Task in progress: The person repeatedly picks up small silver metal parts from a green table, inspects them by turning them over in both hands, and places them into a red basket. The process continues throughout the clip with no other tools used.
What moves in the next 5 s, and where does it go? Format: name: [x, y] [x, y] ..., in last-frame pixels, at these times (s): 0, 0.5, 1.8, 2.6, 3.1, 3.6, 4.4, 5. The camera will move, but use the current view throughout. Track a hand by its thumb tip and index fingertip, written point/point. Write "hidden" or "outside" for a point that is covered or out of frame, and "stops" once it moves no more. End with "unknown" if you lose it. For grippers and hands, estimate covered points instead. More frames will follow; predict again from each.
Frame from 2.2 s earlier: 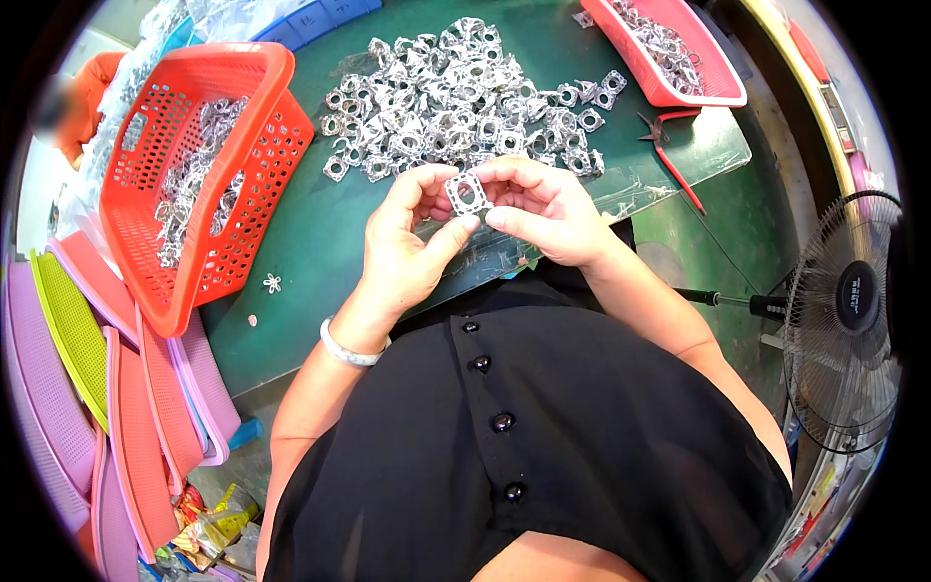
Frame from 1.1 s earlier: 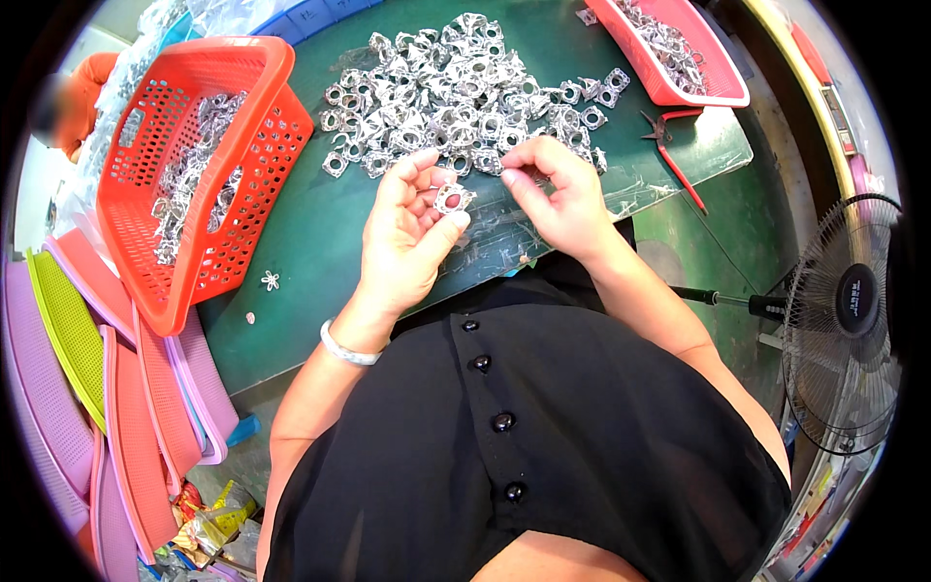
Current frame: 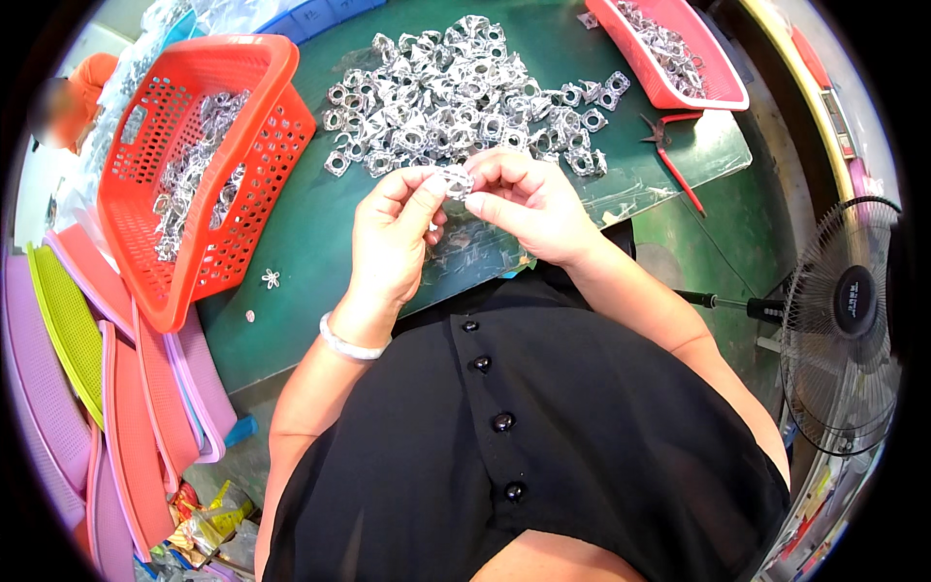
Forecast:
square silver metal part: [457, 182] [457, 196] [461, 187] [452, 198] [163, 139] hidden hidden hidden
left hand: [433, 179]/[441, 179] [443, 183]/[449, 187] [448, 187]/[457, 170] [458, 221]/[443, 163] [170, 128]/[136, 104] [426, 187]/[419, 156] [468, 193]/[457, 147] [469, 202]/[457, 158]
right hand: [473, 203]/[468, 190] [480, 209]/[470, 208] [485, 206]/[483, 200] [510, 171]/[506, 160] [485, 141]/[485, 125] [485, 147]/[487, 141] [485, 158]/[476, 152] [475, 185]/[461, 173]

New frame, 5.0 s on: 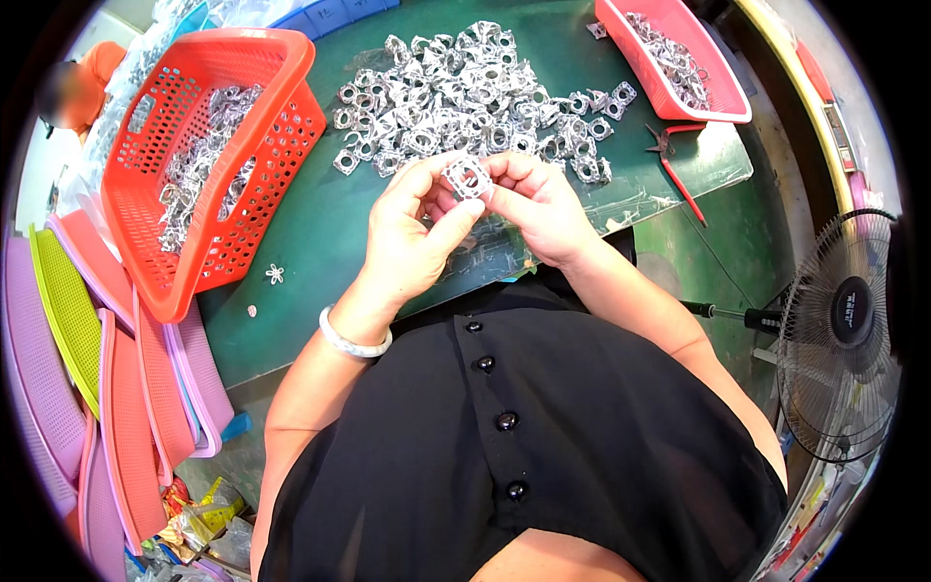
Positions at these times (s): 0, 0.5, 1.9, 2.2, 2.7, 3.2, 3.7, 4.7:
square silver metal part: [467, 178] [463, 184] [451, 195] [188, 129] hidden hidden hidden hidden
square silver metal part: hidden hidden hidden hidden hidden [453, 167] [433, 190] [450, 194]
left hand: [477, 204]/[466, 161] [466, 213]/[460, 158] [455, 209]/[434, 151] [220, 127]/[183, 109] [375, 172]/[368, 146] [444, 177]/[441, 159] [457, 199]/[445, 163] [457, 217]/[434, 163]
right hand: [483, 187]/[469, 175] [494, 195]/[472, 172] [509, 179]/[500, 155] [511, 162]/[504, 140] [489, 131]/[488, 119] [481, 197]/[472, 180] [476, 207]/[469, 194] [478, 197]/[470, 204]

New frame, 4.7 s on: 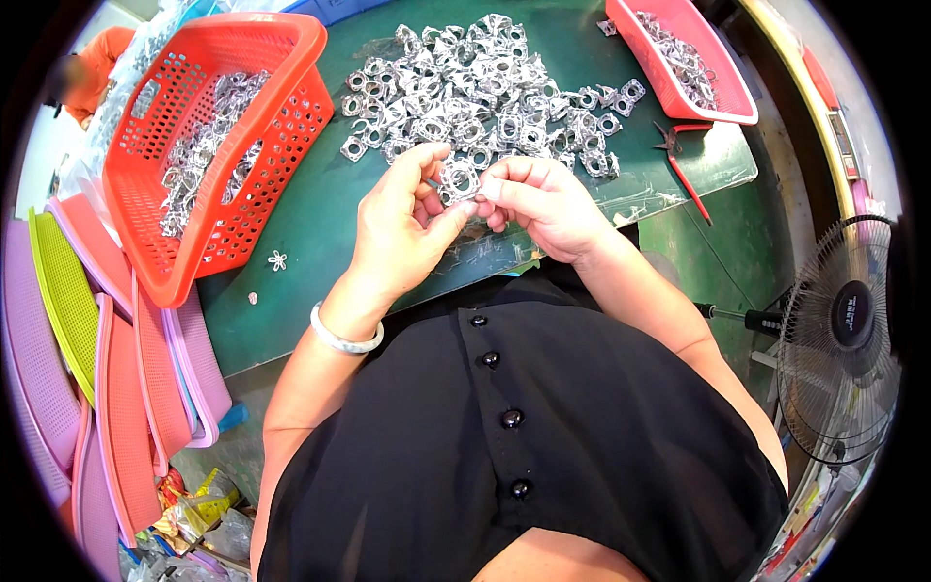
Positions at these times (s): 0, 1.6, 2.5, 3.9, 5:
left hand: [467, 206]/[445, 151] [462, 206]/[453, 163] [461, 212]/[448, 150] [432, 203]/[428, 177] [454, 213]/[448, 164]

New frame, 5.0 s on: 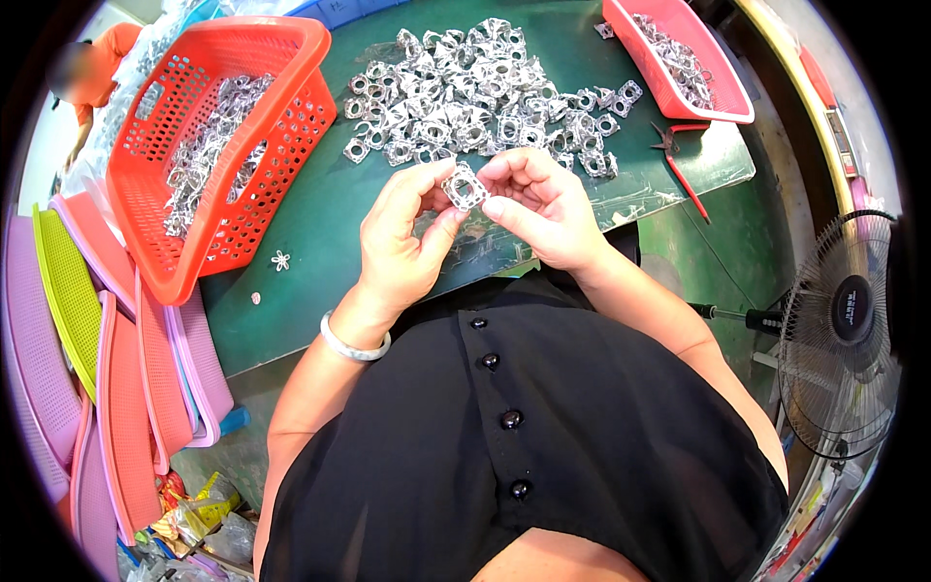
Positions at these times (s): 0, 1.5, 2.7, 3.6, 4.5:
square silver metal part: [464, 189] [455, 184] hidden [429, 232] [421, 232]
left hand: [455, 212]/[449, 164] [460, 208]/[454, 170] [435, 211]/[438, 192] [453, 219]/[445, 179] [454, 226]/[451, 177]
right hand: [489, 205]/[487, 177] [476, 220]/[472, 192] [476, 190]/[477, 182] [483, 211]/[463, 180] [485, 211]/[469, 187]

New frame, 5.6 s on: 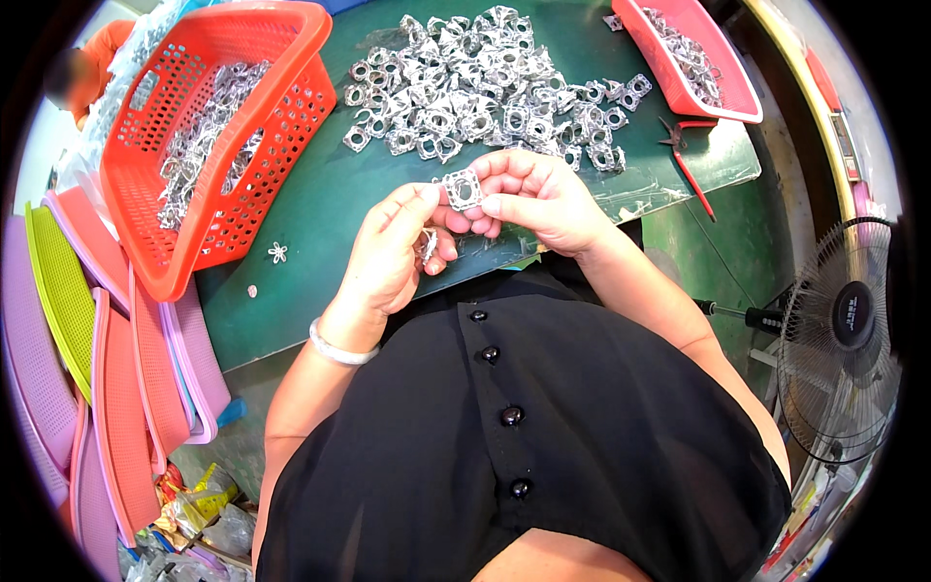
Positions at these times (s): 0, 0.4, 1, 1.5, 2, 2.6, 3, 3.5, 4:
square silver metal part: [426, 244] [433, 238] [262, 183] hidden hidden hidden hidden hidden hidden
square silver metal part: [463, 189] [452, 197] [278, 164] hidden hidden hidden hidden hidden hidden
left hand: [428, 188]/[449, 198] [433, 204]/[450, 196] [276, 186]/[257, 146] [287, 176]/[275, 149] [427, 206]/[440, 196] [438, 211]/[423, 158] [432, 215]/[427, 151] [454, 220]/[426, 155] [445, 217]/[437, 181]
right hand: [488, 198]/[469, 180] [476, 215]/[456, 174] [472, 195]/[456, 168] [450, 202]/[444, 167] [447, 213]/[447, 188] [460, 217]/[455, 180] [465, 218]/[454, 177] [470, 206]/[461, 166] [468, 212]/[460, 168]

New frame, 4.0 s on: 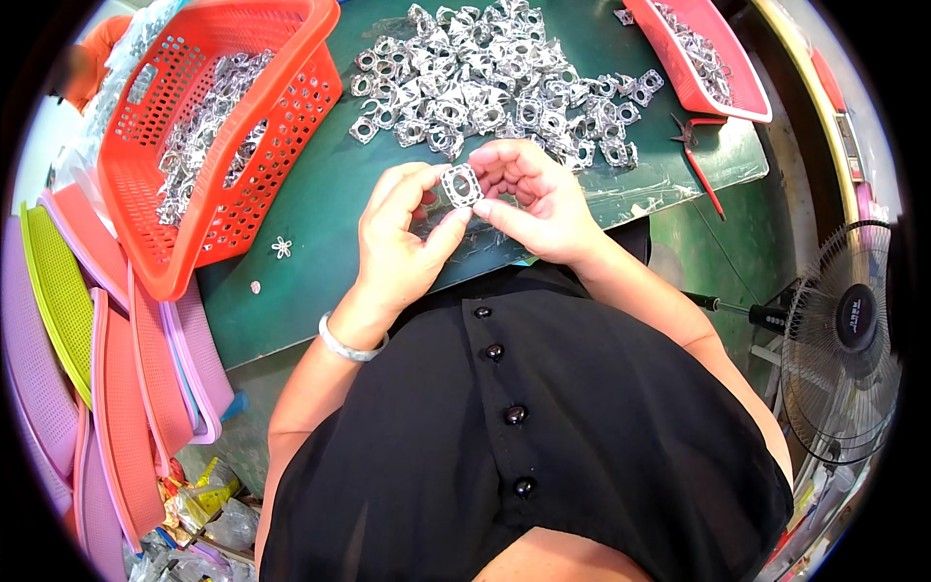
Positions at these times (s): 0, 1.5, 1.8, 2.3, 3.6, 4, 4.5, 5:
square silver metal part: [461, 185] [462, 185] [463, 185] [737, 30] hidden hidden hidden hidden
left hand: [457, 211]/[449, 174] [459, 209]/[451, 179] [458, 208]/[452, 180] [436, 155]/[436, 127] [480, 171]/[495, 152] [477, 181]/[475, 148] [474, 181]/[455, 139] [470, 181]/[458, 128]
right hand: [481, 206]/[474, 161] [483, 201]/[470, 158] [486, 201]/[470, 156] [736, 40]/[749, 24] [505, 175]/[493, 153] [492, 185]/[488, 146] [493, 199]/[484, 124] [491, 194]/[488, 116]

